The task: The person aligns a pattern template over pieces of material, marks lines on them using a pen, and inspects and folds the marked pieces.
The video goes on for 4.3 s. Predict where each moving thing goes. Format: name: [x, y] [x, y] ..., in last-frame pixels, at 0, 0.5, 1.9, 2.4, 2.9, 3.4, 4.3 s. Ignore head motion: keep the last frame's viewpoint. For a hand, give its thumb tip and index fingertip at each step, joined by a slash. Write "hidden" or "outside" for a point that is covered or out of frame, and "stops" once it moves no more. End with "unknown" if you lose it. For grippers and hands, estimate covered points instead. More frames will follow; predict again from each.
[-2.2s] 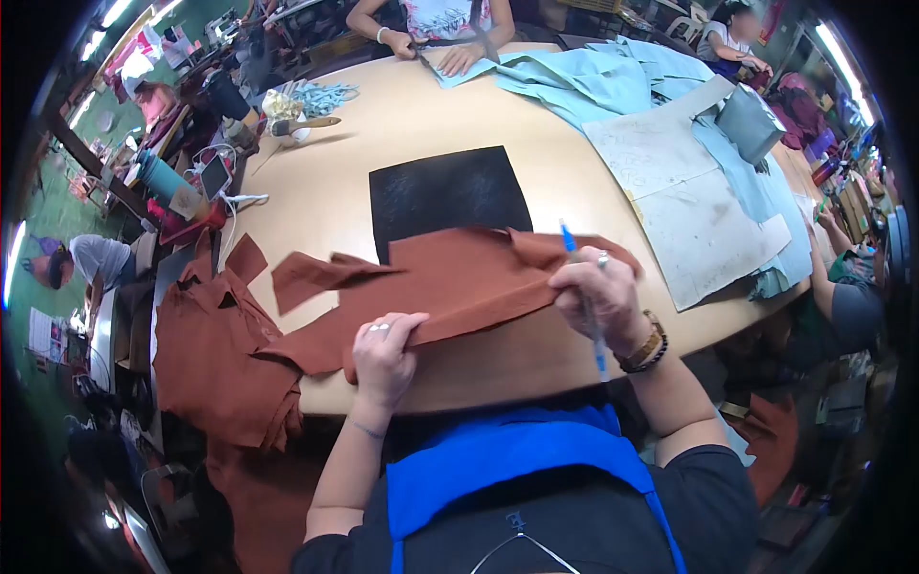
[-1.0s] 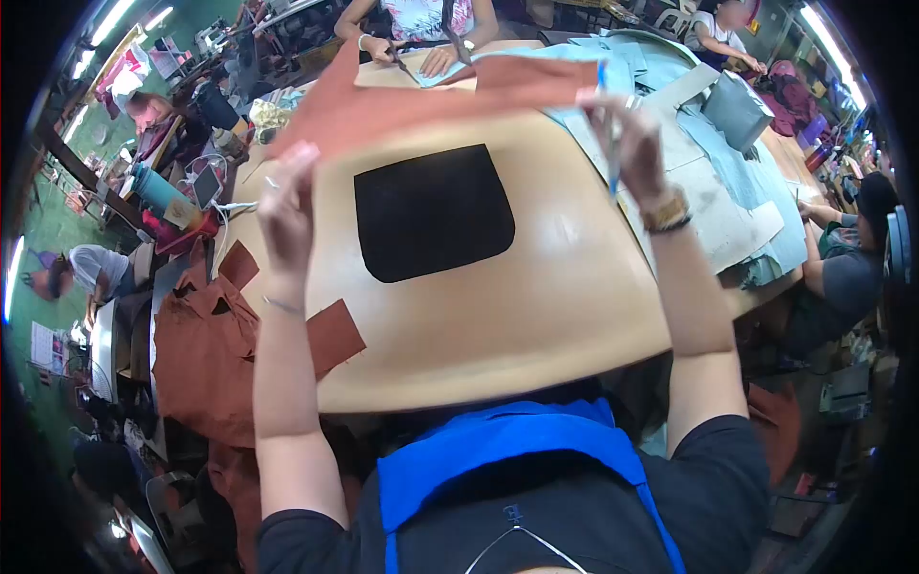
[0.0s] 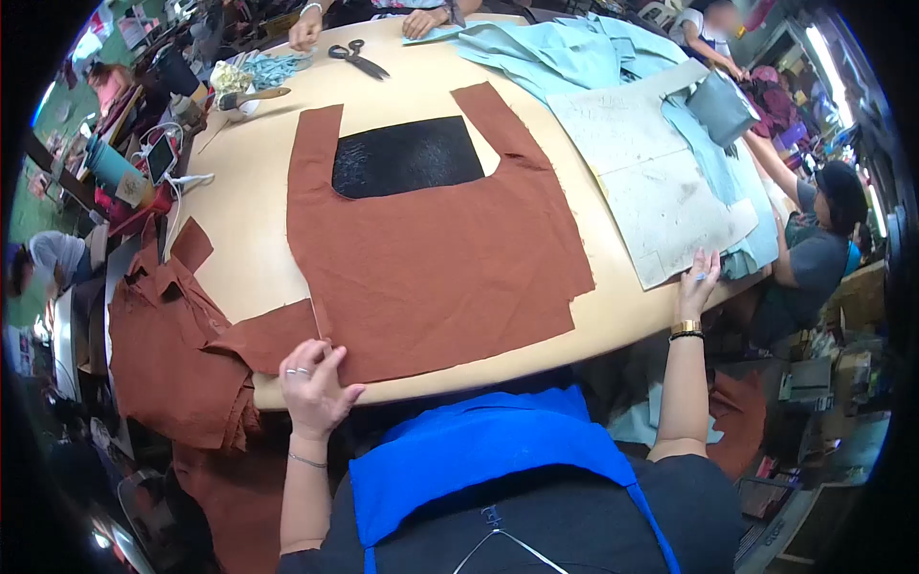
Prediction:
rust-brown fabric bag panel: [438, 273] [487, 129] stops
off-white cardboard pattern template: [653, 172] [650, 163] [447, 267] [449, 258] [453, 263] [449, 267] [441, 270]
blue ballpoint pen: [701, 278] [731, 247] [611, 264] [587, 254] [581, 243] [591, 246] [593, 233]
left hand: [358, 377]/[339, 354] [295, 334]/[273, 306] [303, 303]/[292, 298] [320, 293]/[296, 271] [319, 292]/[296, 271] [312, 292]/[296, 271] [323, 284]/[302, 257]
right hand: [699, 250]/[714, 251] [710, 214]/[717, 206] [572, 242]/[575, 220] [557, 245]/[580, 220] [558, 243]/[576, 221] [567, 241]/[578, 226] [567, 221]/[573, 209]

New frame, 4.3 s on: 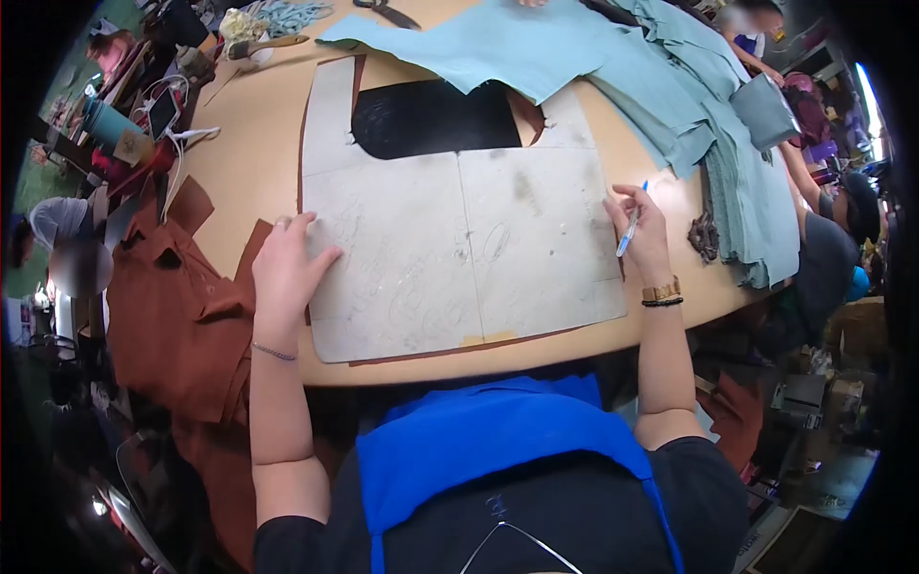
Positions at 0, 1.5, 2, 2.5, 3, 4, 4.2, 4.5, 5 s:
rust-brown fabric bag panel: [526, 118] [500, 59] [492, 54] [515, 77] stops
blue ballpoint pen: [632, 222] [513, 82] [516, 62] [396, 112] [390, 118] [585, 132] [582, 132] [587, 130] [400, 115]
left hand: [335, 252]/[313, 221] [430, 212]/[413, 166] [431, 213]/[407, 164] [430, 214]/[389, 161] [432, 212]/[391, 157] unknown
right hand: [607, 205]/[614, 194] [500, 78]/[508, 68] [484, 28]/[479, 28] [360, 128]/[366, 127] [361, 141]/[366, 137] [552, 128]/[554, 131] [552, 128]/[553, 129] [562, 126]/[560, 129] [368, 130]/[370, 131]

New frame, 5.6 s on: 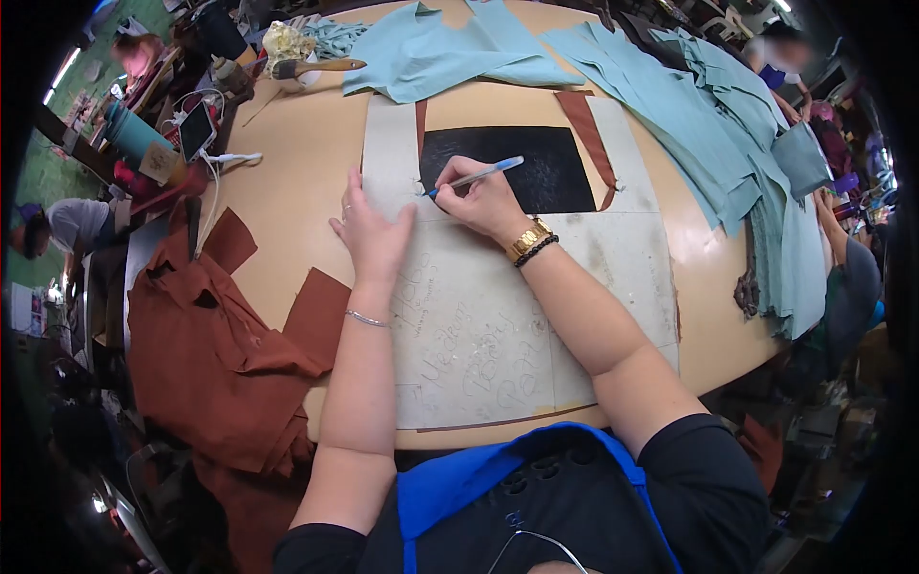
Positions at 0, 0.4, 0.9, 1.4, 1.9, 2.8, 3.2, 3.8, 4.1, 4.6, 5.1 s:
rust-brown fabric bag panel: [583, 129] [583, 129] [583, 129] [583, 129] [583, 129] [583, 129] [514, 307] [219, 467] [262, 531] outside outside
rust-brown fabric bag panel: [215, 356] [215, 356] [215, 356] [215, 356] [215, 356] [215, 356] [215, 356] [215, 356] [215, 356] [195, 349] [179, 322]
off-white cardboard pattern template: [524, 319] [523, 319] [527, 319] [526, 320] [522, 324] [542, 325] [716, 220] [740, 247] stops
blue ballpoint pen: [474, 177] [496, 161] [471, 178] [474, 177] [494, 160] [699, 310] [796, 350] [667, 310] stops
left hand: [408, 206]/[362, 171] [331, 202]/[373, 211] [334, 210]/[379, 230] [337, 207]/[381, 229] [330, 202]/[373, 223] [376, 189]/[363, 176] [415, 255]/[374, 236] [162, 510]/[158, 499] outside [282, 412]/[261, 393] [240, 300]/[241, 291]
right hand: [442, 191]/[443, 189] [450, 170]/[449, 170] [437, 194]/[440, 190] [439, 190]/[441, 190] [459, 157]/[451, 157] [685, 293]/[683, 272] [801, 316]/[799, 304] [649, 302]/[654, 271] [641, 298]/[643, 272] [640, 301]/[646, 275] [643, 305]/[651, 279]

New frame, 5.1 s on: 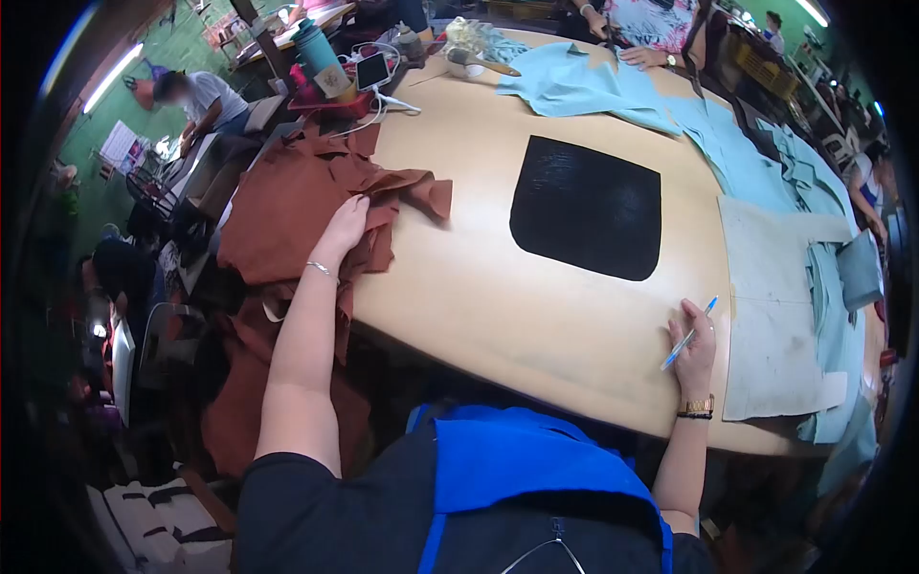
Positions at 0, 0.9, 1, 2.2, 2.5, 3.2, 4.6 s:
rust-brown fabric bag panel: [294, 201] [421, 239] [428, 236] [591, 257] [654, 49] [591, 260] [683, 193]
off-white cardboard pattern template: [773, 304] [773, 304] [773, 304] [773, 304] [773, 304] [773, 304] [779, 268]
blue ballpoint pen: [689, 334] [704, 335] [687, 336] [745, 240] [807, 136] [697, 349] hidden
left hand: [364, 197]/[365, 195] [505, 328]/[503, 303] [508, 306]/[507, 304] [478, 137]/[493, 138] outside [482, 302]/[500, 293] [550, 242]/[563, 237]
right hand: [674, 324]/[687, 304] [691, 318]/[703, 304] [668, 323]/[686, 302] [741, 210]/[738, 201] [838, 102]/[819, 89] [690, 344]/[690, 337] unknown

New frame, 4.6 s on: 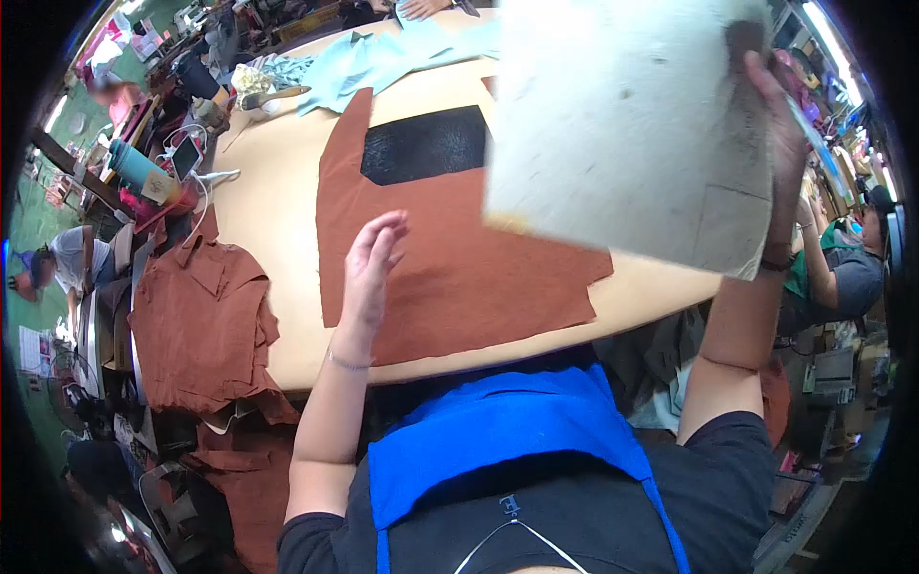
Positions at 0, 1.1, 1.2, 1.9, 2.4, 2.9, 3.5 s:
off-white cardboard pattern template: [625, 122] [469, 239] [468, 238] [469, 237] [480, 241] [478, 241] [458, 244]
blue ballpoint pen: [811, 136] [608, 219] [605, 219] [599, 212] [601, 207] [609, 215] [611, 215]
left hand: [384, 226]/[397, 214] [343, 267]/[326, 246] [344, 264]/[326, 244] [345, 264]/[324, 244] [340, 267]/[320, 246] stops
right hand: [761, 64]/[746, 39] [579, 219]/[595, 192] [578, 217]/[594, 192] [574, 215]/[589, 193] [583, 213]/[591, 194] [589, 215]/[594, 207] [588, 213]/[593, 203]

